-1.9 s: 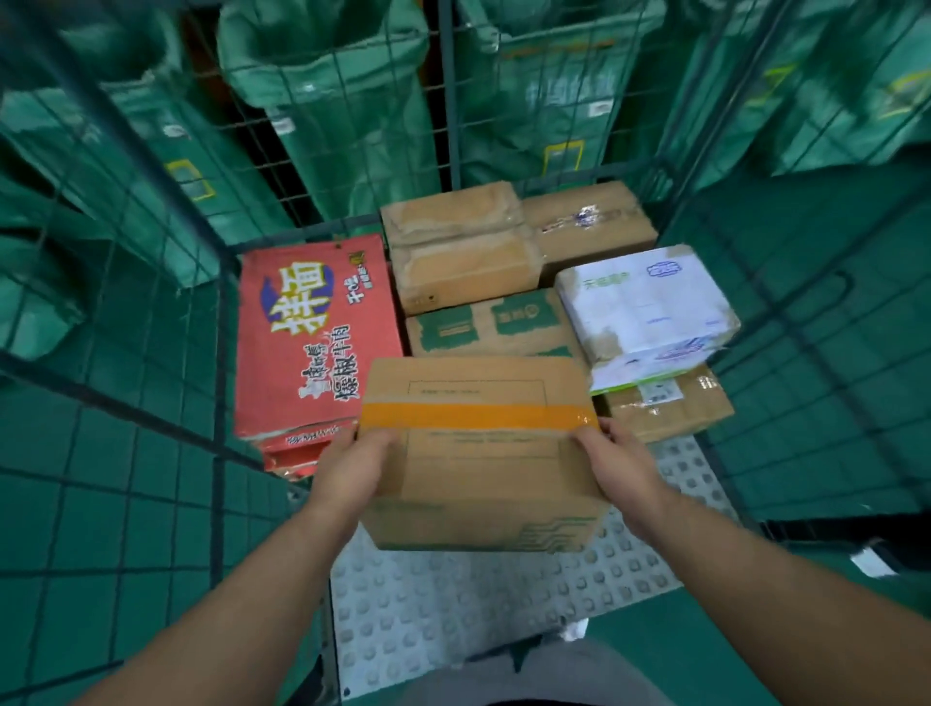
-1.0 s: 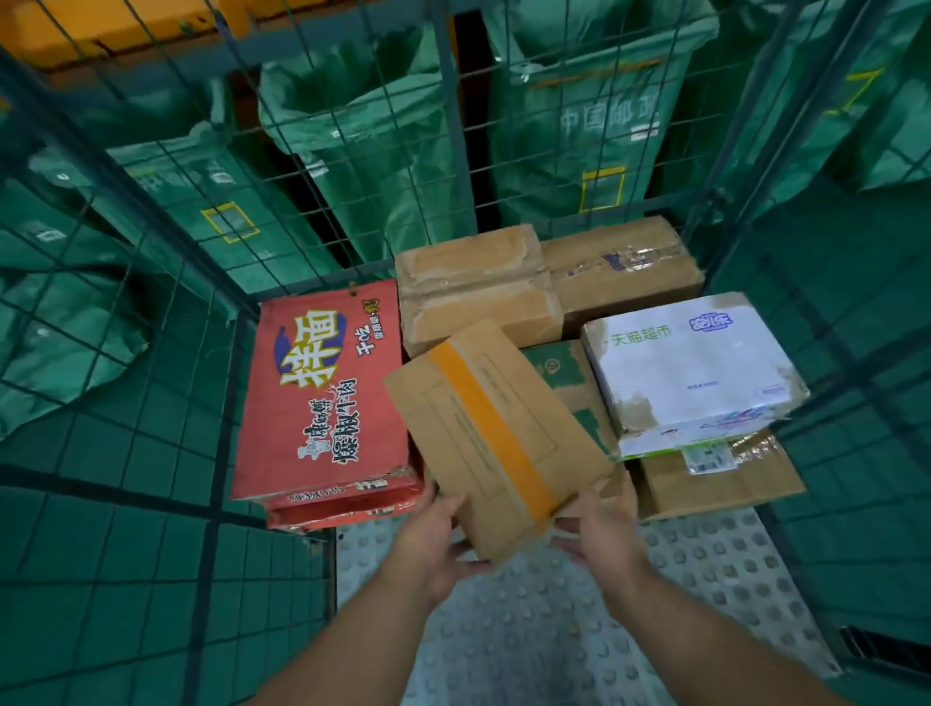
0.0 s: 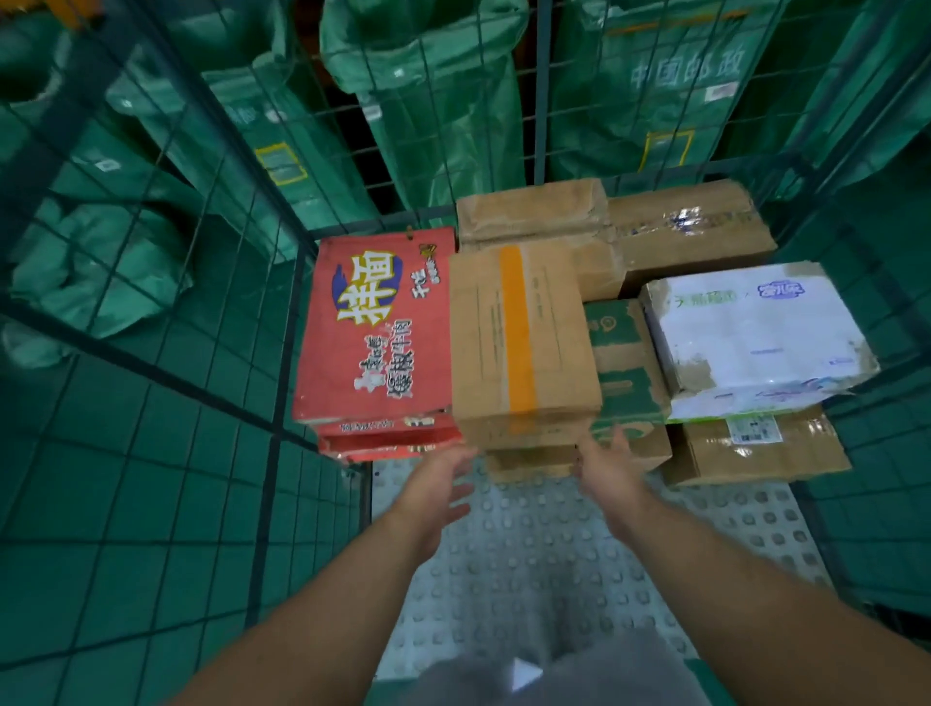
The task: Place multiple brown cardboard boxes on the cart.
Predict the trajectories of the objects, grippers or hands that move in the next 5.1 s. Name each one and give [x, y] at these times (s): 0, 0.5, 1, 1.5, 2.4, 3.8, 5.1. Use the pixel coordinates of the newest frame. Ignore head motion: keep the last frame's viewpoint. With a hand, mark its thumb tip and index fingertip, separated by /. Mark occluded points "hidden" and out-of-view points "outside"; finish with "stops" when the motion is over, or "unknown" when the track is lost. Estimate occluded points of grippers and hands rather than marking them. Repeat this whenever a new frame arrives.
left hand: [476, 448]/[472, 446] [464, 666]/[479, 659] outside outside unknown
right hand: [581, 422]/[606, 419] [566, 593]/[568, 606] outside outside unknown

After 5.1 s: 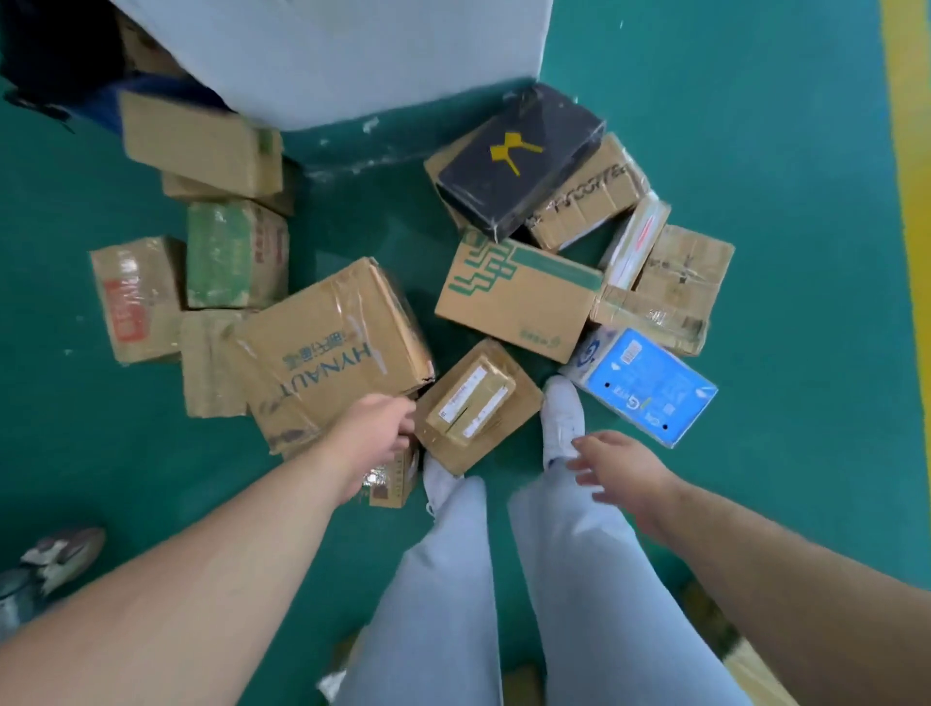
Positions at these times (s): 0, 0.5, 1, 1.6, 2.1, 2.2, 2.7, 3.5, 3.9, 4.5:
brown China Post box with green print and clear tape: [518, 296] [522, 291] [527, 266] outside outside outside outside outside outside outside
left hand: [409, 405]/[415, 412] [471, 310]/[454, 302] [457, 295]/[435, 289] outside outside outside outside outside outside outside
right hand: [583, 446]/[570, 449] [567, 328]/[570, 334] [609, 292]/[611, 294] outside/[300, 504] outside outside outside outside outside outside

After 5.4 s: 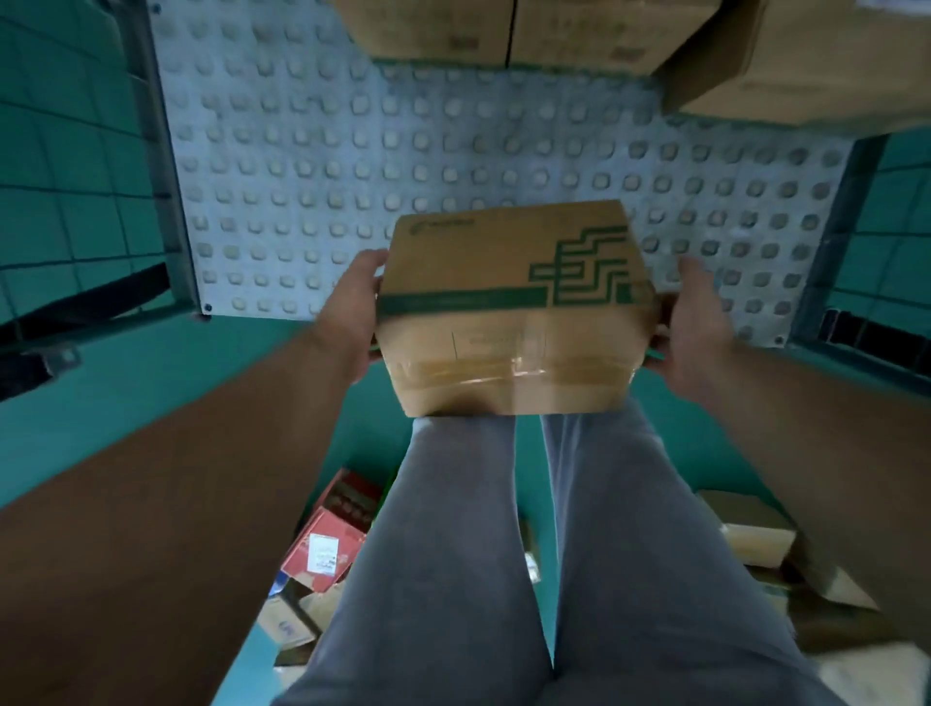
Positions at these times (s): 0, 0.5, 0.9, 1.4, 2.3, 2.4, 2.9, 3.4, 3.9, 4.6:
brown China Post box with green print and clear tape: [515, 309] outside hidden hidden hidden hidden hidden hidden hidden hidden
left hand: [389, 255]/[412, 285] outside/[918, 132] unknown
right hand: [674, 260]/[625, 297] outside unknown

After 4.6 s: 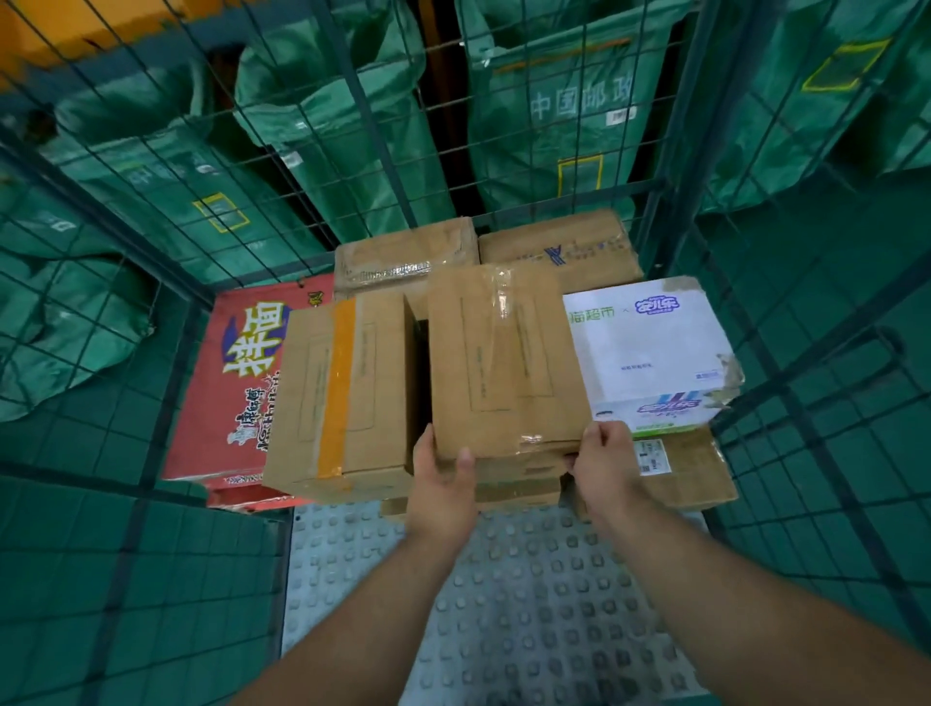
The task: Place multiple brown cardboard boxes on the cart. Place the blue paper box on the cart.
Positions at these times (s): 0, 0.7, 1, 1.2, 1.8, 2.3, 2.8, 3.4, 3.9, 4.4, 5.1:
brown China Post box with green print and clear tape: [506, 367] [464, 373] [466, 383] stops
left hand: [468, 444]/[432, 425] [379, 457]/[393, 461] [376, 484]/[394, 490] [381, 581]/[407, 581] outside outside unknown
right hand: [590, 428]/[583, 438] [545, 426]/[538, 421] [500, 497]/[501, 505] [483, 623]/[476, 626] outside outside outside outside outside outside outside

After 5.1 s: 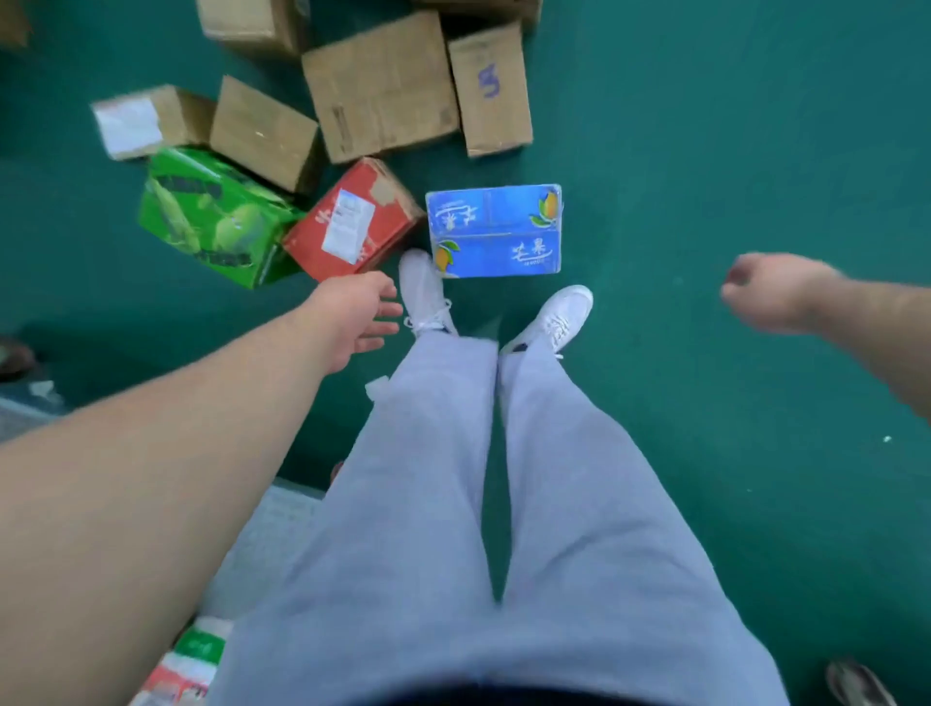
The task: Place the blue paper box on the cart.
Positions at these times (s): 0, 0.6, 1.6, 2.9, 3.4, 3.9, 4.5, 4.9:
blue mango paper box: [495, 231] [495, 226] outside outside outside outside outside outside
left hand: [388, 285]/[399, 296] [438, 277]/[436, 269] outside outside outside outside outside outside
right hand: [728, 285]/[730, 289] [538, 271]/[545, 262] outside outside outside outside outside outside

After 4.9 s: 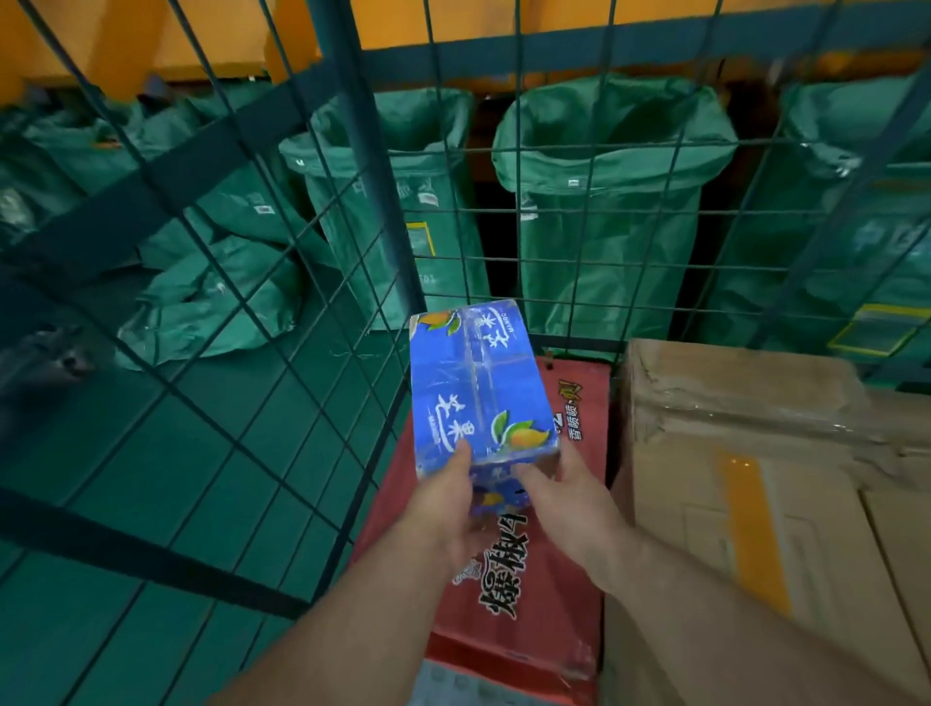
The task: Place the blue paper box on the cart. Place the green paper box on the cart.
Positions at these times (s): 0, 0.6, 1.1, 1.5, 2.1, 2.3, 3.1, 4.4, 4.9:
blue mango paper box: [480, 396] [454, 371] [431, 448] stops
left hand: [472, 443]/[492, 475] [469, 471]/[498, 482] outside unknown
right hand: [523, 463]/[527, 441] [455, 484]/[452, 468] outside unknown

